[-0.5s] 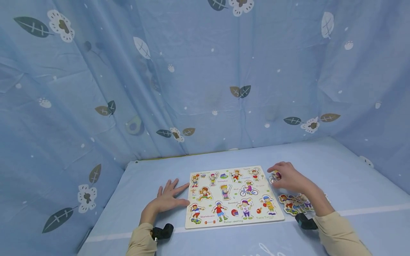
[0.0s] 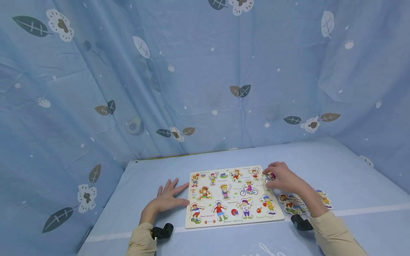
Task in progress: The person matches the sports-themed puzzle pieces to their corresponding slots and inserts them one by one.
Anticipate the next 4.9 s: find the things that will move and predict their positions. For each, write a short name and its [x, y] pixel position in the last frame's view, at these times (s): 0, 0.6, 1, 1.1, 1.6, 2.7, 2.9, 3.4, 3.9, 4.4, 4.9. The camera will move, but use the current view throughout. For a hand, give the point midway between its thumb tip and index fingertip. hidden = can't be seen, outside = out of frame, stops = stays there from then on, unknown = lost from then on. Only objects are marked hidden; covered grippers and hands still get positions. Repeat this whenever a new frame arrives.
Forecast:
cyclist puzzle piece: [269, 178] [255, 183] [248, 187] stops
right hand: [263, 181] [249, 187] [243, 190] [242, 191] [248, 190] [247, 190] [247, 190] [247, 190] [248, 189] [247, 189] [256, 179]

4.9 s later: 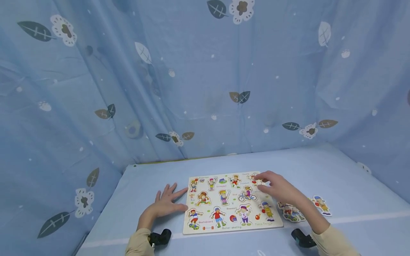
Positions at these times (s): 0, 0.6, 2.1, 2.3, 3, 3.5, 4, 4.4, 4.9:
skateboarder puzzle piece: [287, 211] [287, 211] [287, 210] [286, 210] [278, 207] [260, 206] [245, 207] [234, 205] [219, 207]
right hand: [255, 184] [273, 202] [280, 216] [279, 216] [270, 211] [252, 210] [238, 210] [226, 210] [212, 211]

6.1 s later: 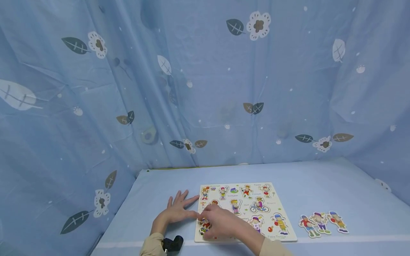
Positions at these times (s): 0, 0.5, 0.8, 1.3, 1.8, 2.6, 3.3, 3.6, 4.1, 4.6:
right hand: [199, 230] [198, 232] [198, 231] [199, 229] [204, 226] [237, 222] [270, 221] [286, 225] [299, 230] [301, 230]

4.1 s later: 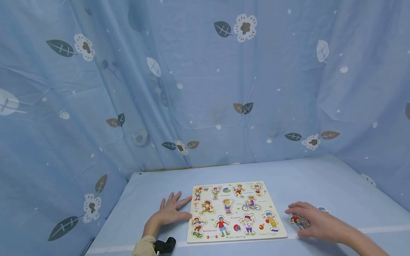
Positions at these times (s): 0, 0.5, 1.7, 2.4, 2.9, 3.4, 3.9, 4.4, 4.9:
red-shirted roller skater puzzle piece: [299, 221] [299, 221] [298, 221] [296, 218] [282, 217] [263, 216] [242, 219] [235, 223] [234, 223]
right hand: [289, 227] [291, 226] [292, 229] [291, 227] [276, 225] [256, 224] [235, 224] [230, 232] [230, 230]

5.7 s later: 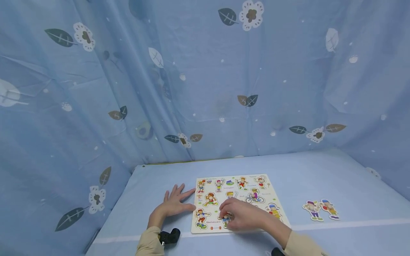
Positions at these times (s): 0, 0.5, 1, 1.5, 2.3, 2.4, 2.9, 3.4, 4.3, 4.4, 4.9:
purple-capped baseball player puzzle piece: [313, 210] [313, 210] [313, 210] [313, 210] [313, 210] [313, 210] [314, 210] [312, 209] [298, 206] [296, 206] [282, 207]
right hand: [223, 224] [224, 223] [249, 208] [278, 208] [302, 210] [304, 211] [306, 214] [304, 213] [290, 211] [288, 211] [274, 212]

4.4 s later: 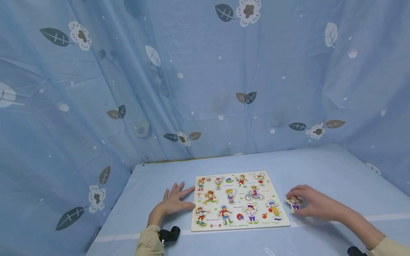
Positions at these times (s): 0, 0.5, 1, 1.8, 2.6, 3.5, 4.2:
purple-capped baseball player puzzle piece: [295, 203] [281, 204] [271, 204] [254, 213] stops
right hand: [287, 209] [273, 209] [262, 210] [248, 217] [246, 217] [282, 203] [317, 204]

